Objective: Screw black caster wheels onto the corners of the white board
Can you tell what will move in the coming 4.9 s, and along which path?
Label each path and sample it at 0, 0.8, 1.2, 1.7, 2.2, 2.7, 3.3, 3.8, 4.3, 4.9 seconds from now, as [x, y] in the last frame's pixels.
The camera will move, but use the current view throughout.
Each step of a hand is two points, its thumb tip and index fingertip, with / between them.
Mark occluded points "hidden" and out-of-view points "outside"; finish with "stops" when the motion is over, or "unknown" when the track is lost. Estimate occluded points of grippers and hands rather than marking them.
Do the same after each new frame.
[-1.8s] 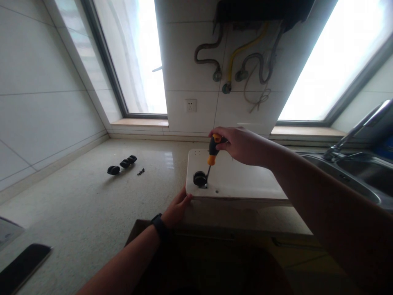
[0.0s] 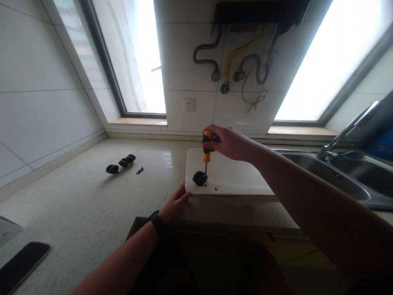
orange and black screwdriver: [207, 155] [209, 155] [206, 156] [206, 156] [213, 151] [240, 161] [238, 162] [236, 164] [232, 161] [232, 163]
left hand: [190, 192]/[190, 179] [189, 194]/[190, 179] [189, 195]/[190, 180] [189, 194]/[191, 180] [190, 194]/[191, 179] [193, 193]/[190, 182] [193, 193]/[197, 182] [184, 185]/[190, 178] [137, 175]/[135, 172] [139, 173]/[137, 174]
right hand: [202, 146]/[204, 138] [206, 140]/[200, 133] [208, 145]/[197, 136] [201, 148]/[203, 138] [209, 136]/[219, 133] [254, 143]/[252, 148] unknown

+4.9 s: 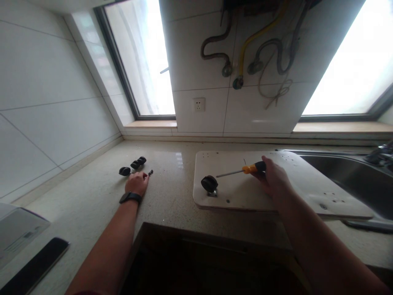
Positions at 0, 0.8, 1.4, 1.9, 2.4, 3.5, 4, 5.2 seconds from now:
orange and black screwdriver: [246, 170] [247, 170] [247, 172] [244, 176] stops
small metal screw: hidden [165, 172] [213, 193] [216, 196] [215, 198] [215, 196] [214, 198] [209, 195]
left hand: [148, 177]/[146, 178] [171, 169]/[172, 167] [208, 197]/[212, 193] [212, 201]/[215, 192] [213, 203]/[217, 194] [210, 201]/[217, 196] [212, 202]/[217, 194] [209, 198]/[211, 187]
right hand: [262, 155]/[265, 161] [264, 155]/[267, 161] [261, 154]/[263, 160] [257, 155]/[257, 162] [254, 156]/[255, 162] [257, 155]/[257, 162] [255, 156]/[257, 163] [260, 157]/[261, 160]

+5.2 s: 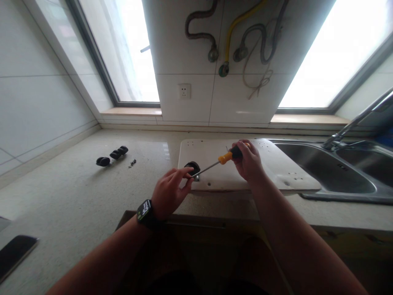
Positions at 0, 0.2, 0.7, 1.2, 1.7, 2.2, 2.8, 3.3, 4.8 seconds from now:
orange and black screwdriver: [222, 160] [221, 158] [228, 154] [229, 152] [223, 150] [218, 148] [198, 149] [192, 147] [193, 147]
small metal screw: [190, 178] [188, 175] [199, 177] [199, 178] [196, 178] [192, 177] [186, 175] stops
left hand: [191, 181]/[193, 170] [190, 179]/[191, 168] [176, 176]/[175, 170] [179, 178]/[184, 189] stops
right hand: [239, 141]/[240, 145] [237, 145]/[238, 144] [243, 139]/[245, 136] [242, 137]/[247, 129] [233, 134]/[239, 122] [227, 134]/[232, 120] [199, 141]/[195, 121] [195, 135]/[188, 122] [198, 129]/[187, 118]

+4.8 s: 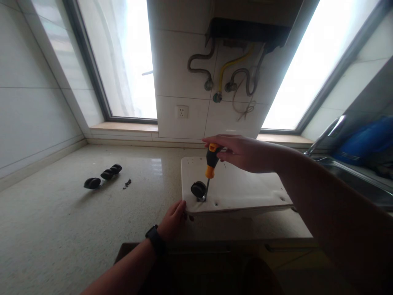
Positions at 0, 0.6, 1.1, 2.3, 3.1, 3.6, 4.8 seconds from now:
right hand: [216, 154]/[203, 142] [209, 155]/[222, 151] [210, 155]/[214, 151] [214, 158]/[200, 145] [215, 157]/[212, 149] [219, 156]/[206, 138] [213, 152]/[217, 149]

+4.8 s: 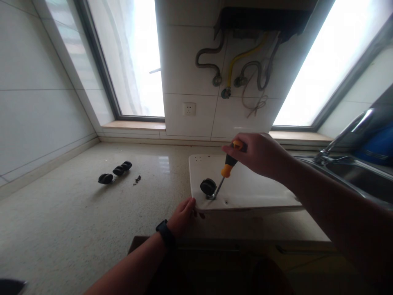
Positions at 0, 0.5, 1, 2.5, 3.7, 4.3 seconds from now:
right hand: [223, 149]/[227, 146] [225, 153]/[236, 150] [226, 157]/[222, 147] [227, 151]/[242, 153] [235, 162]/[222, 143] [222, 159]/[231, 153]

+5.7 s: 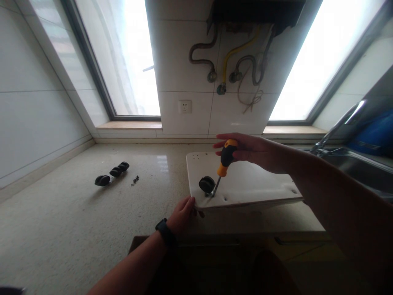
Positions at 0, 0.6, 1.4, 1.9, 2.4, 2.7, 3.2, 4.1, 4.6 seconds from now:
right hand: [230, 152]/[218, 141] [222, 153]/[237, 148] [223, 154]/[222, 145] [224, 148]/[224, 140] [232, 155]/[221, 143] [236, 156]/[224, 146] [223, 153]/[235, 146] [230, 153]/[232, 142] [225, 161]/[223, 148]

